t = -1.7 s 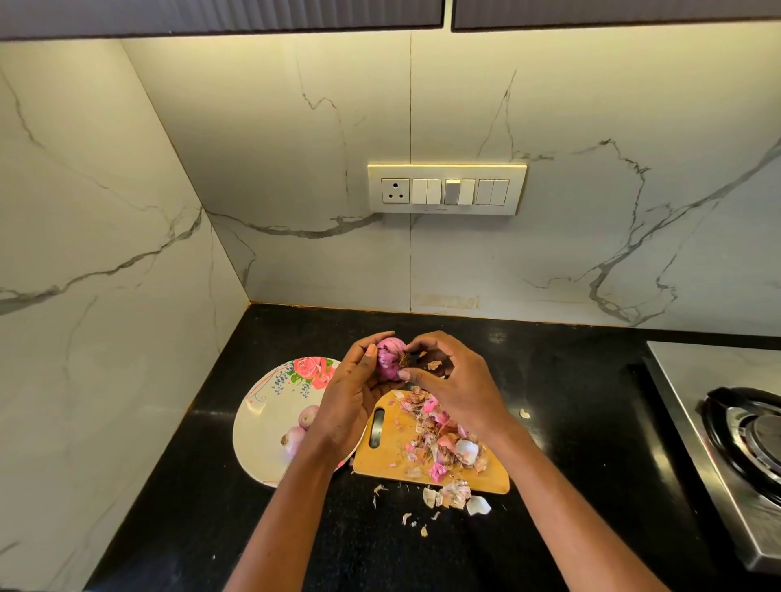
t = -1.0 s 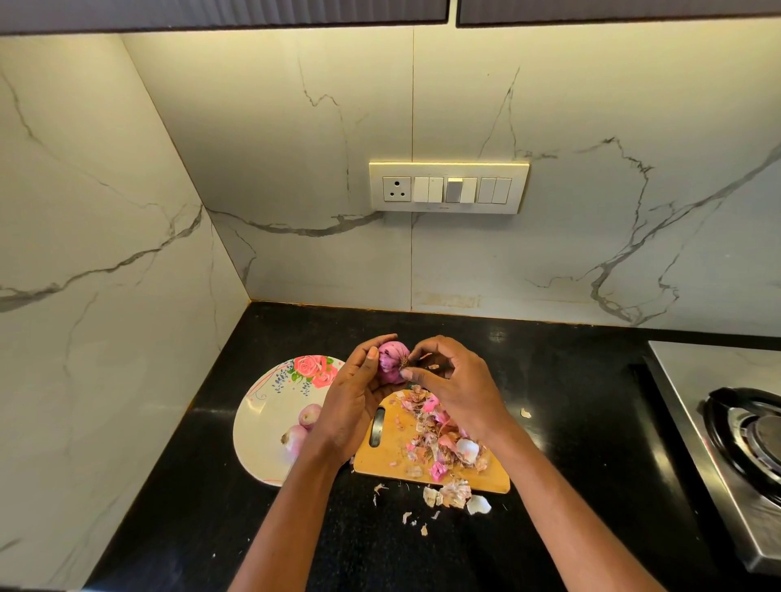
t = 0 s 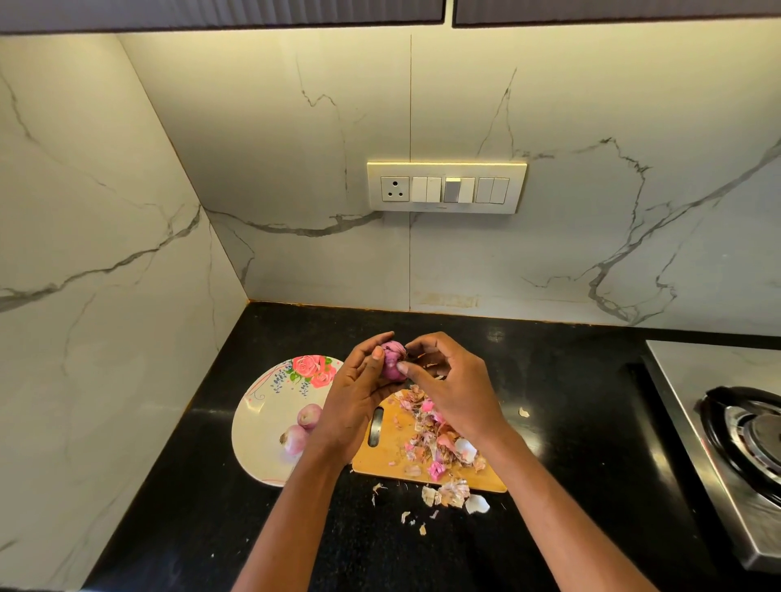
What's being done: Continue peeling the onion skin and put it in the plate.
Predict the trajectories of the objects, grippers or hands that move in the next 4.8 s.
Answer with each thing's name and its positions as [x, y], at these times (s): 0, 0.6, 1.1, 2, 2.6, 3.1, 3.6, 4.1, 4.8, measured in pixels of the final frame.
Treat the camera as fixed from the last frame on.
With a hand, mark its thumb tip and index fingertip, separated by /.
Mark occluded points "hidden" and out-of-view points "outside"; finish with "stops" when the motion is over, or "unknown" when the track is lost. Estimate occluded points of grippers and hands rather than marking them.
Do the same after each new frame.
purple onion: [393, 361] [398, 360] [391, 356] [391, 359] [394, 364] [397, 357] [403, 351] [404, 354] [413, 346]
left hand: [381, 353]/[393, 336] [385, 350]/[396, 336] [395, 357]/[391, 331] [376, 352]/[389, 345] [381, 351]/[392, 350] [382, 347]/[397, 348] [386, 340]/[403, 354] [386, 344]/[402, 347] [399, 351]/[401, 346]
right hand: [400, 365]/[408, 347] [414, 362]/[420, 349] [406, 359]/[411, 341] [425, 356]/[416, 343] [412, 366]/[406, 352] [422, 353]/[417, 339] [412, 347]/[411, 330] [425, 343]/[416, 333] [415, 350]/[417, 331]

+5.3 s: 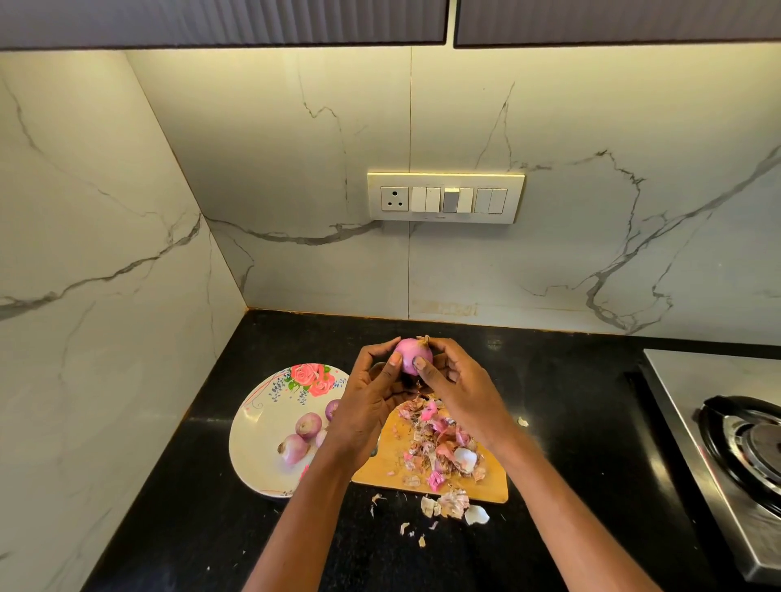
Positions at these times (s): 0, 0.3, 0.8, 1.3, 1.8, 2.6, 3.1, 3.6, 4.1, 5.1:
purple onion: [414, 356] [414, 357] [412, 358] [411, 374] [414, 373] [414, 370] [419, 375] [424, 379] [425, 380] [414, 377]
left hand: [397, 362]/[401, 343] [399, 365]/[406, 344] [401, 360]/[402, 344] [393, 361]/[402, 359] [396, 362]/[395, 356] [394, 368]/[398, 354] [402, 369]/[402, 355] [410, 374]/[406, 362] [406, 377]/[410, 366] [399, 373]/[400, 360]
right hand: [418, 363]/[417, 342] [431, 355]/[421, 351] [413, 364]/[415, 344] [420, 360]/[417, 360] [424, 359]/[419, 353] [425, 357]/[420, 357] [424, 358]/[419, 355] [424, 356]/[422, 353] [427, 358]/[424, 357] [424, 365]/[409, 356]

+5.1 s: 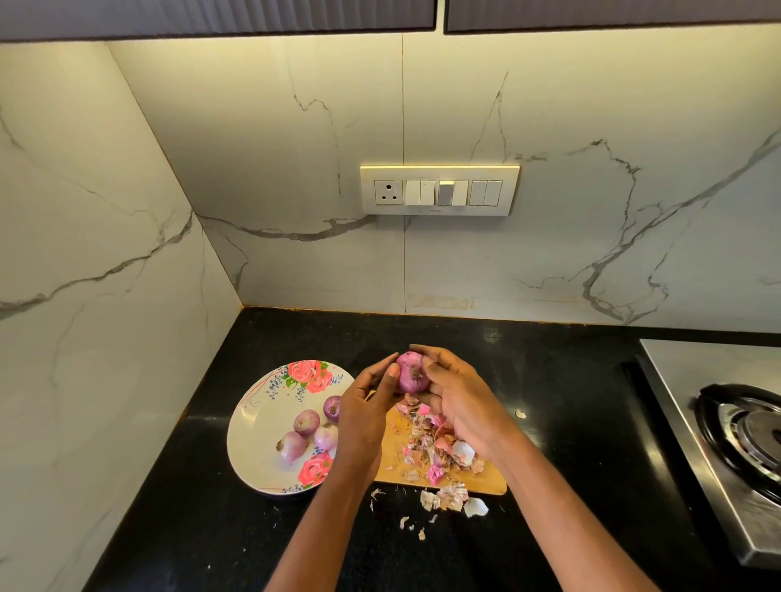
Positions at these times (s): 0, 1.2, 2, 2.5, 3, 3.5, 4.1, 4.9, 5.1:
right hand: [422, 361]/[407, 351] [430, 351]/[417, 346] [429, 372]/[425, 347] [427, 381]/[426, 360] [425, 377]/[422, 356] [422, 374]/[419, 355] [426, 373]/[427, 367] [416, 371]/[414, 356] [416, 368]/[410, 353]

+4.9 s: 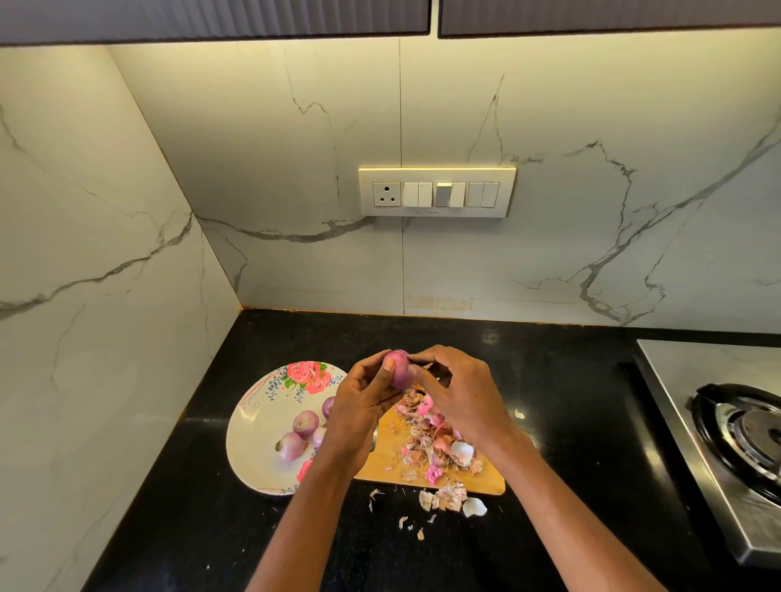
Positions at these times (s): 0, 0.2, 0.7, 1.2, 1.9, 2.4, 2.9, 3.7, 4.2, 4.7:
purple onion: [399, 369] [396, 370] [396, 368] [403, 372] [403, 367] [402, 362] [402, 371] [400, 364] [382, 360] [394, 375]
left hand: [392, 366]/[394, 353] [385, 364]/[390, 356] [382, 353]/[390, 362] [390, 361]/[392, 363] [390, 362]/[392, 352] [395, 361]/[396, 346] [397, 361]/[406, 361] [411, 383]/[391, 348] [390, 362]/[373, 342] [385, 367]/[395, 368]
right hand: [411, 370]/[409, 355] [411, 367]/[405, 352] [407, 374]/[407, 352] [414, 364]/[405, 359] [415, 362]/[408, 345] [423, 363]/[421, 355] [420, 375]/[419, 376] [420, 363]/[414, 378] [415, 374]/[410, 351] [413, 376]/[410, 364]

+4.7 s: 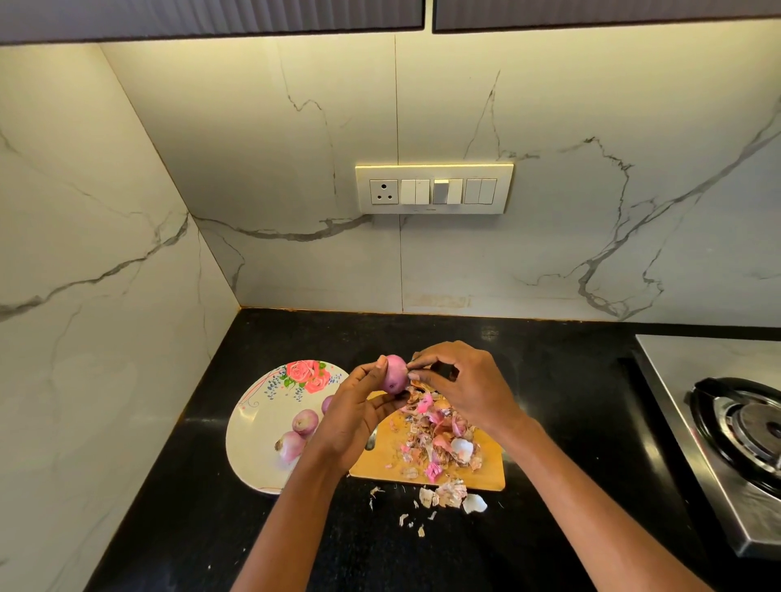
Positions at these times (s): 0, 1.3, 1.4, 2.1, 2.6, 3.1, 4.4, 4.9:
purple onion: [394, 373] [407, 376] [404, 367] [405, 361] [378, 360] [391, 366] [378, 393] [301, 383]
left hand: [385, 366]/[396, 367] [395, 360]/[410, 366] [399, 363]/[403, 351] [418, 368]/[403, 341] [389, 373]/[374, 339] [396, 362]/[390, 344] [368, 383]/[367, 376] [259, 413]/[267, 407]
right hand: [413, 375]/[410, 362] [419, 361]/[415, 356] [424, 353]/[420, 350] [429, 354]/[425, 352] [522, 332]/[516, 333] [427, 357]/[425, 364] [378, 406]/[379, 388] [303, 387]/[306, 365]

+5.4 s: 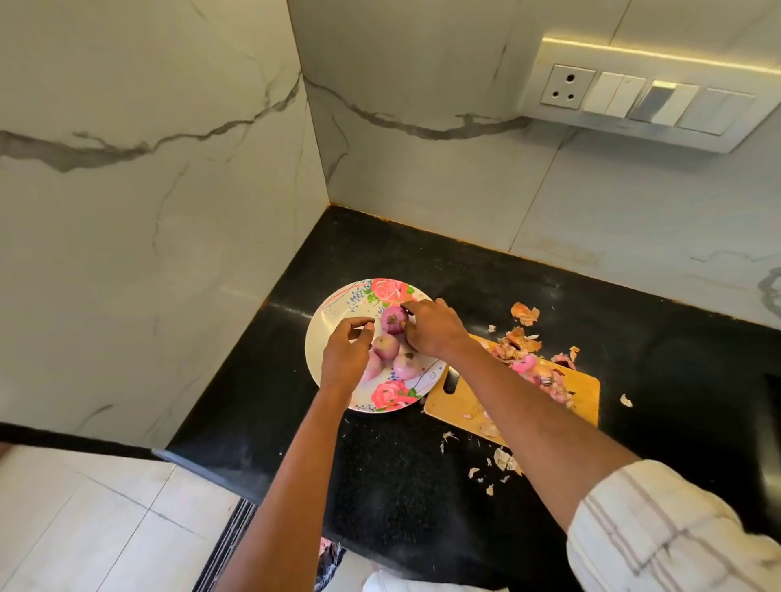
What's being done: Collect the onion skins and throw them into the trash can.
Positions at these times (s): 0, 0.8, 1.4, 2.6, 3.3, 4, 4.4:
purple onion: [394, 320] [395, 315] [395, 316] [400, 313] [405, 317] [411, 321] [411, 321]
pile of onion skins: [533, 375] [533, 375] [533, 375] [533, 375] [533, 375] [517, 402] [517, 393]
left hand: [368, 325]/[371, 319] [358, 325]/[361, 317] [392, 326]/[379, 308] [369, 324]/[371, 306] [418, 304]/[424, 291] [491, 360]/[490, 346] [497, 367]/[497, 355]
right hand: [405, 323]/[404, 301] [390, 320]/[385, 301] [393, 306]/[388, 302] [385, 315]/[392, 305] [495, 320]/[487, 317] [520, 357]/[513, 344] [543, 385]/[542, 363]

